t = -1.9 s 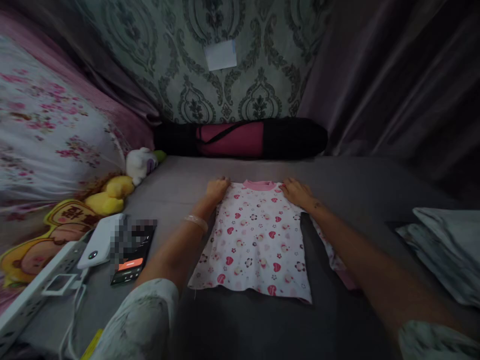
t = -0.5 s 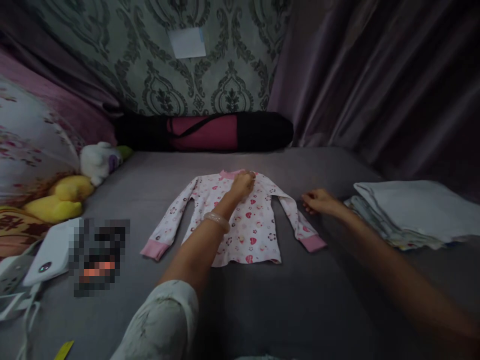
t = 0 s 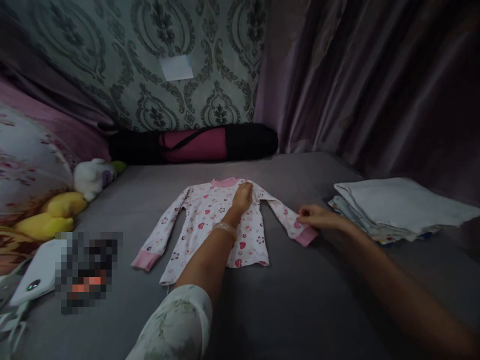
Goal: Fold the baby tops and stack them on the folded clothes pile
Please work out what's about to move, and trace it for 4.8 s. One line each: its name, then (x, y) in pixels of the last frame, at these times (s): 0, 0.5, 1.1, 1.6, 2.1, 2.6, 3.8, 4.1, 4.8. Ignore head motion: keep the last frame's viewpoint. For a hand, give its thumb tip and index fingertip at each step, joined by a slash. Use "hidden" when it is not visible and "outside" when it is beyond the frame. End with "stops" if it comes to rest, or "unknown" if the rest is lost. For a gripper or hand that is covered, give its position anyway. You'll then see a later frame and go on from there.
left hand: (251, 189)/(255, 187) (259, 192)/(256, 184) (260, 196)/(258, 184) unknown
right hand: (298, 218)/(302, 219) (317, 180)/(314, 178) (258, 186)/(259, 181) (292, 186)/(293, 181) (299, 185)/(301, 181) (271, 182)/(267, 177) (179, 200)/(185, 188) (179, 201)/(184, 189) (235, 206)/(233, 207)

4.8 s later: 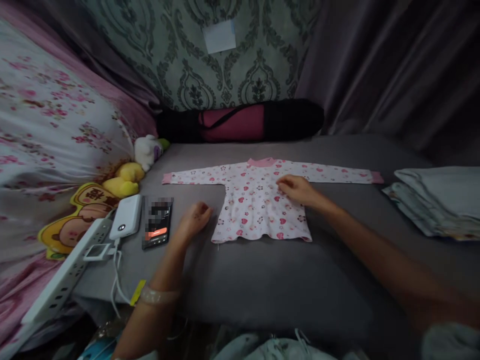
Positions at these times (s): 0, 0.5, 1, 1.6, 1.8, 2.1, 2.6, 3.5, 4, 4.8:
left hand: (213, 209)/(210, 214) (226, 228)/(218, 234) (214, 226)/(212, 215) (275, 226)/(276, 226) (305, 228)/(304, 226) (315, 234)/(313, 224) (352, 278)/(334, 239) (248, 205)/(249, 203) (221, 205)/(220, 210) (223, 211)/(216, 219)
right hand: (278, 185)/(274, 187) (302, 228)/(308, 234) (312, 228)/(301, 217) (312, 189)/(305, 187) (311, 182)/(301, 180) (311, 179)/(303, 179) (272, 198)/(272, 185) (265, 170)/(270, 162) (221, 183)/(221, 181) (223, 189)/(220, 180)

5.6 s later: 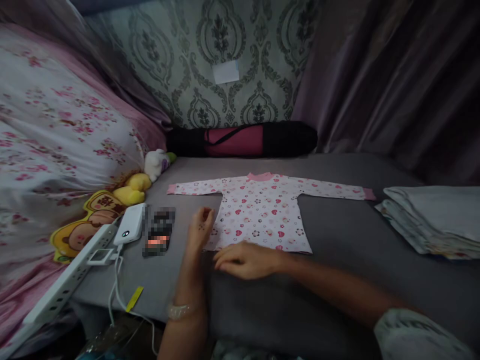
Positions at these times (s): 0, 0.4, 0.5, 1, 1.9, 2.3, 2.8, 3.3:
left hand: (213, 210)/(214, 213) (254, 226)/(247, 212) (254, 228)/(246, 213) (246, 224)/(239, 211) (247, 224)/(240, 211) (247, 225)/(240, 210) (245, 224)/(234, 210) (245, 224)/(235, 211)
right hand: (225, 260)/(216, 264) (278, 219)/(279, 205) (278, 220)/(279, 206) (264, 186)/(269, 178) (244, 185)/(247, 176) (236, 185)/(240, 178) (222, 189)/(224, 181) (266, 209)/(267, 197)

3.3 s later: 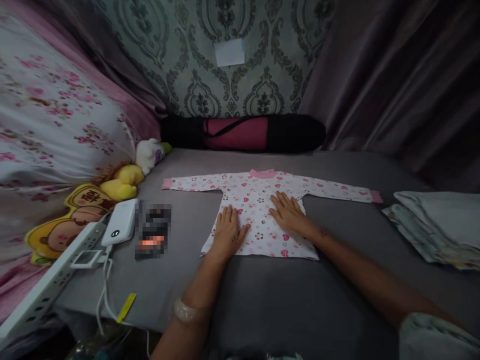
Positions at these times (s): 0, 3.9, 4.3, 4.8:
left hand: (247, 225)/(236, 210) (246, 175)/(243, 175) (243, 176)/(240, 172) (240, 179)/(245, 176)
right hand: (270, 210)/(270, 197) (280, 181)/(284, 172) (279, 182)/(286, 174) (271, 183)/(274, 175)

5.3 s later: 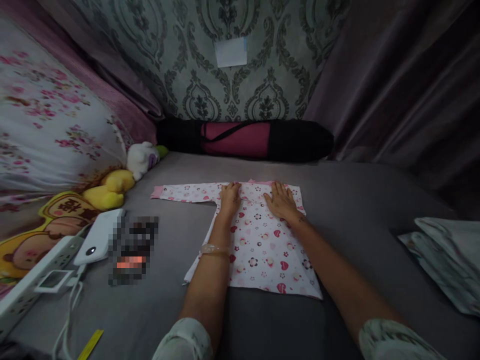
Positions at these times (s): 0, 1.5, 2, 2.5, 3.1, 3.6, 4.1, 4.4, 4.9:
left hand: (236, 192)/(241, 186) (186, 189)/(181, 183) (178, 188)/(174, 185) (175, 172)/(176, 168) (269, 175)/(270, 169) (231, 189)/(237, 180) (235, 192)/(238, 181) (258, 193)/(257, 183) (257, 191)/(249, 182)
right hand: (266, 194)/(274, 183) (230, 196)/(234, 185) (229, 193)/(232, 186) (215, 197)/(220, 187) (299, 180)/(276, 182) (286, 190)/(289, 179) (292, 191)/(288, 180) (263, 195)/(261, 183) (265, 196)/(265, 185)

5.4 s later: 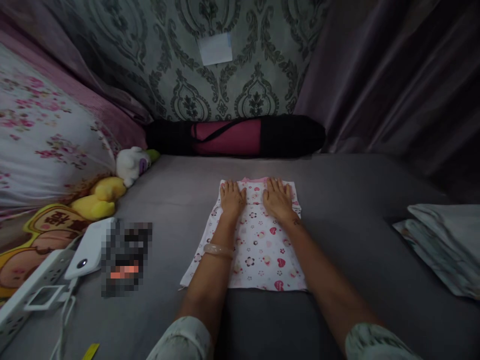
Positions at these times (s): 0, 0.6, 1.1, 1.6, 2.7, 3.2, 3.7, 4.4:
white and pink patterned baby top: (253, 229) (253, 229) (253, 229) (255, 239) (256, 245) (259, 250) (256, 225) (257, 218)
left hand: (245, 190)/(236, 182) (235, 189)/(226, 184) (221, 219)/(215, 204) (204, 269)/(200, 241) (190, 289)/(199, 270) (188, 281)/(193, 273) (209, 207)/(213, 211) (217, 198)/(216, 202)
right hand: (265, 192)/(266, 181) (275, 190)/(280, 181) (285, 242)/(281, 223) (314, 298)/(298, 286) (342, 299)/(316, 287) (340, 299)/(326, 289) (300, 209)/(298, 210) (295, 202)/(298, 207)

